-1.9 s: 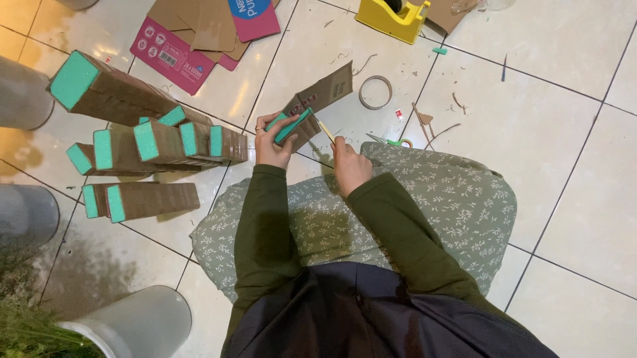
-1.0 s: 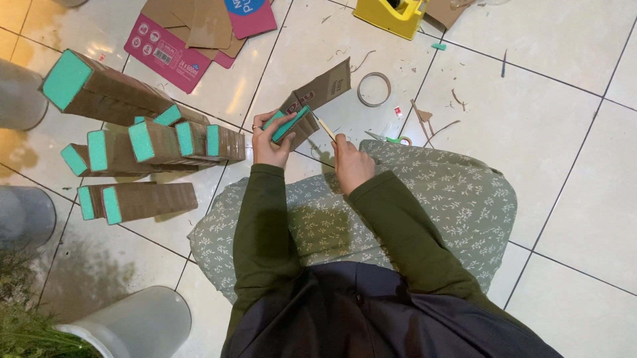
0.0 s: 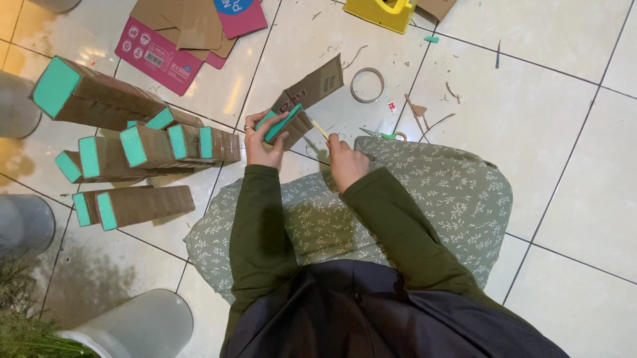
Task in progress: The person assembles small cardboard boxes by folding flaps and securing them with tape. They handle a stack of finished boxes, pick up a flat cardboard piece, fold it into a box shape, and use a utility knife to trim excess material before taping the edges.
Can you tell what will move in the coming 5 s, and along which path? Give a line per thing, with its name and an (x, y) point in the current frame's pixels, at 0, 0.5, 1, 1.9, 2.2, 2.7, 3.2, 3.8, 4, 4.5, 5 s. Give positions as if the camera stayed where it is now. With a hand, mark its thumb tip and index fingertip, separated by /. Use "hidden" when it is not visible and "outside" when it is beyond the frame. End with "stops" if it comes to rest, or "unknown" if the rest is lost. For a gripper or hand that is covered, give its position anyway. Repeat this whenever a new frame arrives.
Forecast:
folded cardboard piece with green foam block: (295, 108) (295, 107) (296, 109) (253, 87) (262, 99) (282, 104) (300, 111) (301, 110) (303, 117) (283, 125) (282, 125)
yellow utility knife: (322, 132) (323, 133) (360, 111) (345, 139) (393, 86) (350, 88) (324, 106) (370, 88) (428, 63) (371, 95) (343, 87)
left hand: (288, 134)/(285, 115) (287, 134)/(285, 115) (279, 139)/(270, 119) (230, 124)/(178, 112) (270, 131)/(209, 103) (289, 136)/(261, 110) (313, 136)/(301, 120) (301, 138)/(272, 119) (276, 134)/(252, 129) (279, 123)/(252, 113) (280, 115)/(252, 116)
right hand: (326, 146)/(333, 142) (327, 145)/(333, 144) (362, 129)/(360, 134) (354, 152)/(353, 144) (386, 103)/(380, 104) (324, 117)/(336, 111) (291, 151)/(320, 132) (323, 117)/(341, 99) (381, 84)/(400, 83) (333, 120)/(352, 114) (322, 119)/(333, 105)

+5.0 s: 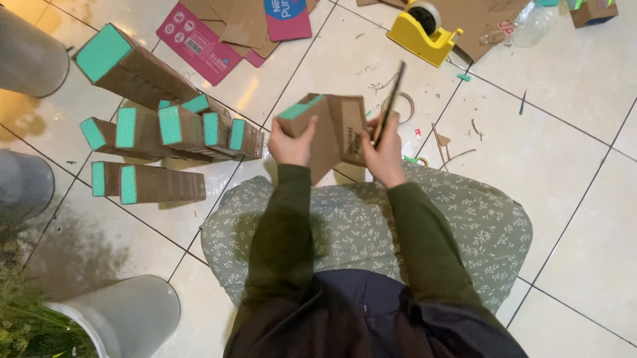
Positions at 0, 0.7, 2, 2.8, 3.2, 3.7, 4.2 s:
folded cardboard piece with green foam block: (320, 131) (319, 126) (316, 120) stops
yellow utility knife: (388, 105) (354, 105) hidden hidden hidden hidden (312, 176)
left hand: (320, 121)/(291, 118) (310, 112)/(285, 105) (303, 109)/(280, 108) stops
right hand: (361, 133)/(375, 121) (341, 114)/(348, 115) (316, 140)/(316, 120) (317, 146)/(315, 147) (318, 156)/(318, 142) (317, 172)/(318, 150) (320, 181)/(320, 162)

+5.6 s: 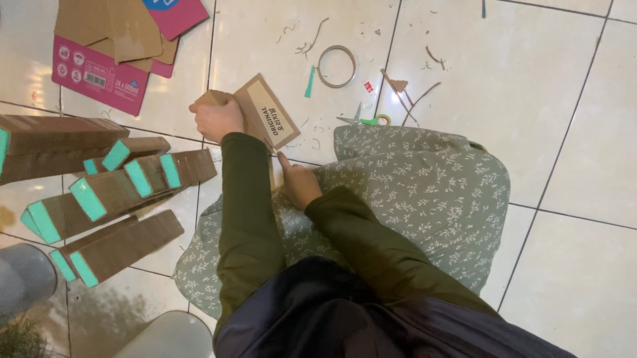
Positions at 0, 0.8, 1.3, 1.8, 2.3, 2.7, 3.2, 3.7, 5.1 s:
folded cardboard piece with green foam block: (251, 112) (250, 111) (250, 111) (249, 111) (243, 113) (221, 119) (217, 182) (233, 180) (250, 197)
yellow utility knife: (276, 171) (273, 173) (275, 175) (277, 176) (327, 111) (307, 140) stops
left hand: (229, 101)/(204, 110) (227, 101)/(208, 111) (227, 99)/(205, 109) (227, 98)/(204, 109) (219, 102)/(197, 110) (179, 116)/(164, 122) (188, 209)/(150, 185) (220, 209)/(177, 194) (226, 201)/(211, 184)
right hand: (288, 179)/(280, 154) (283, 186)/(278, 155) (288, 186)/(283, 159) (292, 188)/(288, 163) (321, 147)/(325, 109) (274, 152)/(272, 146) (269, 147)/(277, 73) (270, 140)/(282, 134) (269, 190)/(253, 151)

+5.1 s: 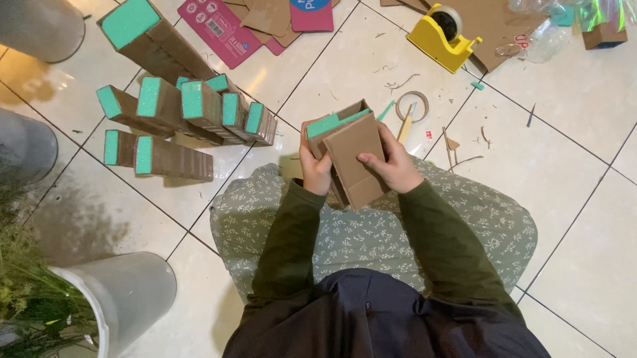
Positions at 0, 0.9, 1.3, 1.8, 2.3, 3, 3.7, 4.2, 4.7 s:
folded cardboard piece with green foam block: (348, 154) (331, 136) (326, 128) (325, 123) (361, 140) (366, 143) (375, 143) (366, 139) (361, 137)
left hand: (341, 143)/(330, 127) (311, 106)/(307, 120) (298, 121)/(285, 132) (337, 129)/(287, 120) (371, 166)/(346, 139) (365, 177)/(341, 146) (384, 167)/(350, 137) (362, 144)/(340, 111) (380, 164)/(333, 117)
right hand: (360, 158)/(363, 123) (390, 123)/(390, 122) (343, 158)/(354, 137) (356, 164)/(365, 139) (364, 184)/(393, 104) (351, 183)/(399, 123) (385, 173)/(392, 118) (355, 160)/(385, 123) (361, 158)/(391, 129)

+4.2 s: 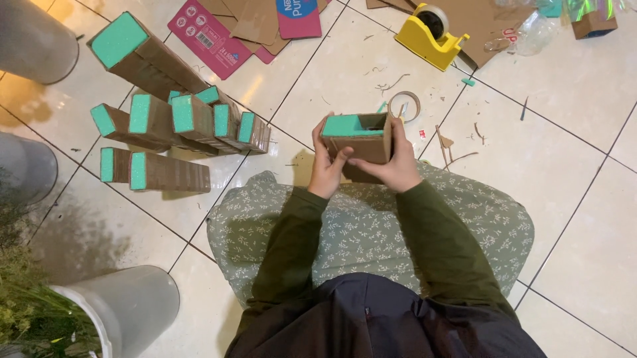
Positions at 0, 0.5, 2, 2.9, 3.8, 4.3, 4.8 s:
folded cardboard piece with green foam block: (357, 142) (353, 140) (356, 138) (332, 125) (312, 127) (335, 125) (339, 127)
left hand: (353, 148)/(330, 116) (373, 166)/(324, 122) (362, 161)/(341, 131) (331, 133)/(304, 130) (270, 131)/(300, 124) (301, 128)/(292, 125) (314, 130)/(301, 128)
right hand: (347, 164)/(375, 125) (356, 161)/(383, 131) (377, 155)/(391, 108) (405, 120)/(406, 114) (377, 135)/(376, 127) (380, 126)/(376, 125) (382, 125)/(385, 126)

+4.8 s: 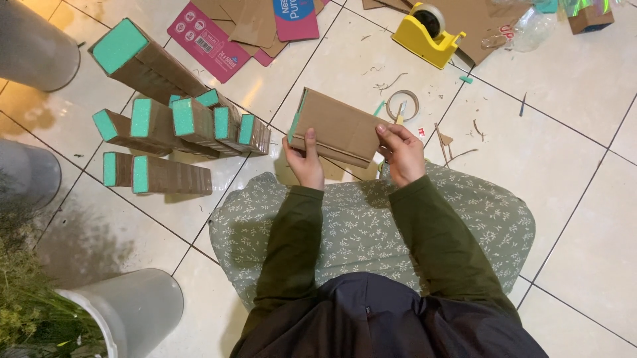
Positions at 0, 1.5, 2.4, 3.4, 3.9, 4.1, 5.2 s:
folded cardboard piece with green foam block: (336, 127) (343, 128) (340, 126) (345, 127) (343, 126) (342, 126) (329, 86)
left hand: (312, 132)/(299, 129) (353, 145)/(328, 124) (350, 143)/(322, 124) (354, 145)/(329, 123) (352, 143)/(327, 123) (350, 142)/(323, 124) (310, 88)/(309, 95)
right hand: (379, 125)/(382, 126) (384, 140)/(383, 126) (371, 141)/(375, 134) (375, 144)/(372, 135) (368, 150)/(367, 139) (371, 155)/(370, 143) (551, 26)/(555, 19)

